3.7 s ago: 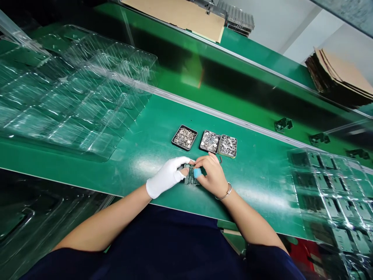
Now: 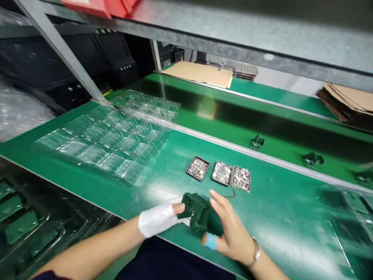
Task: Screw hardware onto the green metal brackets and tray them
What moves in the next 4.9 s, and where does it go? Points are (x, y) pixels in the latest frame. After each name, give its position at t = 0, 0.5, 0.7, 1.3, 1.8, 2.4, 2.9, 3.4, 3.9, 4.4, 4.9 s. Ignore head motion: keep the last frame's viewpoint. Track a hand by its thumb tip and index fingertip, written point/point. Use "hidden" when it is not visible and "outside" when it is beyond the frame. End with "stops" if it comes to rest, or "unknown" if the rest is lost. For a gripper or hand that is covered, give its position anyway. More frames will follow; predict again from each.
green metal bracket: hidden (204, 220) (205, 220) (205, 220) (205, 220) (200, 215) (198, 217) (197, 215) (197, 216) (201, 210) (202, 210)
right hand: (207, 234)/(210, 200) (199, 238)/(199, 205) (204, 232)/(203, 202) (218, 204)/(213, 194) (209, 205)/(212, 204) (213, 210)/(212, 212) (214, 209)/(212, 211) (208, 214)/(205, 216) (209, 211)/(206, 213) (210, 208)/(208, 209) (212, 210)/(208, 210)

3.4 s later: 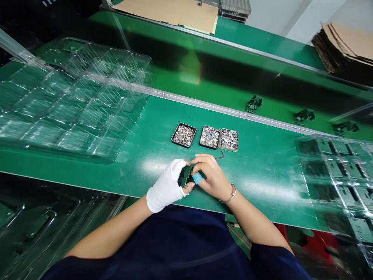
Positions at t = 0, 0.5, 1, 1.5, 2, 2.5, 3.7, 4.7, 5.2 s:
green metal bracket: (186, 176) (186, 177) (189, 171) (190, 171) (189, 167) (188, 171) (188, 171) (190, 171) (191, 170)
left hand: (192, 181)/(190, 167) (190, 181)/(192, 168) (189, 169)/(195, 160) (191, 167)/(195, 161) (190, 172)/(188, 156) (179, 161)/(182, 156) (191, 165)/(193, 169) (188, 162)/(189, 167) (189, 171)/(189, 164)
right hand: (196, 173)/(193, 175) (197, 171)/(194, 173) (198, 168)/(196, 169) (200, 170)/(195, 170) (216, 142)/(210, 142) (210, 143)/(208, 144) (197, 166)/(197, 168) (198, 166)/(196, 166) (199, 169)/(197, 171)

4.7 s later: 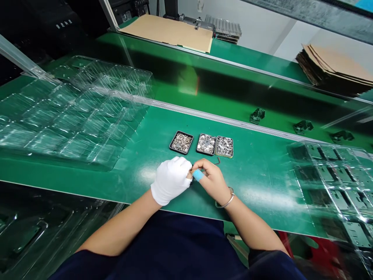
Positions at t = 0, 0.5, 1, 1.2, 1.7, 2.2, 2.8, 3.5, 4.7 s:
green metal bracket: (187, 176) (188, 176) (183, 176) (183, 178) (182, 178) (181, 186) (182, 189) (185, 188) (180, 175)
left hand: (185, 168)/(186, 172) (186, 176)/(186, 170) (184, 178)/(188, 163) (183, 179)/(188, 164) (185, 181)/(186, 163) (180, 174)/(181, 178) (180, 176)/(182, 179) (183, 177)/(184, 179) (179, 182)/(177, 166)
right hand: (194, 171)/(193, 171) (195, 174)/(194, 176) (193, 171)/(190, 174) (195, 174)/(190, 175) (194, 171)/(189, 170) (194, 179)/(185, 178) (193, 178)/(186, 178) (195, 180)/(189, 178) (203, 176)/(194, 174)

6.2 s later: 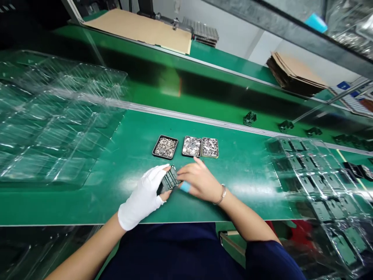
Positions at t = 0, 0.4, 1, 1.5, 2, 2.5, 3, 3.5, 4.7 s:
green metal bracket: (170, 179) (171, 181) (173, 180) (173, 180) (173, 180) (174, 180) (219, 110) stops
left hand: (170, 187)/(171, 167) (167, 186)/(170, 164) (181, 171)/(184, 170) (183, 174)/(183, 183) (169, 183)/(168, 191) (168, 175)/(174, 167) (169, 170)/(173, 169) (162, 167)/(163, 158) (150, 171)/(160, 170)
right hand: (188, 178)/(182, 176) (221, 151)/(218, 151) (214, 155)/(210, 155) (191, 185)/(180, 174) (179, 185)/(174, 186) (175, 171)/(173, 174) (174, 172)/(173, 173) (184, 164)/(181, 160) (225, 108)/(223, 106)

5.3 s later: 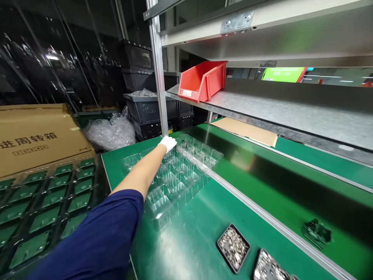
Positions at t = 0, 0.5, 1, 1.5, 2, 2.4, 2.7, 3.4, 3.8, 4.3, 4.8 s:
green metal bracket: hidden (179, 145) (192, 259) outside outside outside outside outside outside outside outside
left hand: (178, 148)/(177, 144) (183, 143)/(182, 140) (200, 234)/(202, 266) (223, 254)/(217, 256) (230, 237)/(225, 239) (227, 239)/(226, 241) (231, 237)/(227, 239) outside outside outside outside

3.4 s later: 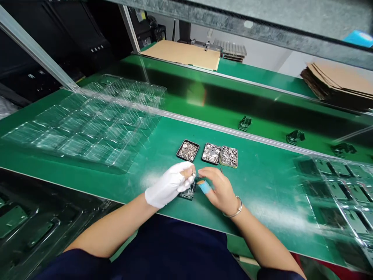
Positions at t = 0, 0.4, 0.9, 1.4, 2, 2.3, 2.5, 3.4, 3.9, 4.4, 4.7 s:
green metal bracket: (188, 191) (188, 191) (186, 192) (186, 190) (187, 191) (190, 185) (189, 185) (192, 185) (189, 182) stops
left hand: (195, 167)/(190, 176) (179, 178)/(180, 174) (188, 197)/(189, 181) (190, 192)/(191, 179) (192, 196)/(193, 181) (189, 185)/(195, 175) (190, 182)/(196, 176) (194, 187)/(196, 175) (188, 184)/(185, 167) (183, 177)/(183, 165) (185, 175)/(187, 166)
right hand: (204, 183)/(197, 175) (205, 186)/(201, 188) (206, 177)/(205, 180) (195, 187)/(193, 190) (197, 185)/(194, 186) (197, 183)/(195, 183) (196, 184)/(195, 185) (201, 183)/(195, 181) (218, 158)/(211, 157) (218, 155)/(215, 155) (220, 155)/(217, 155)

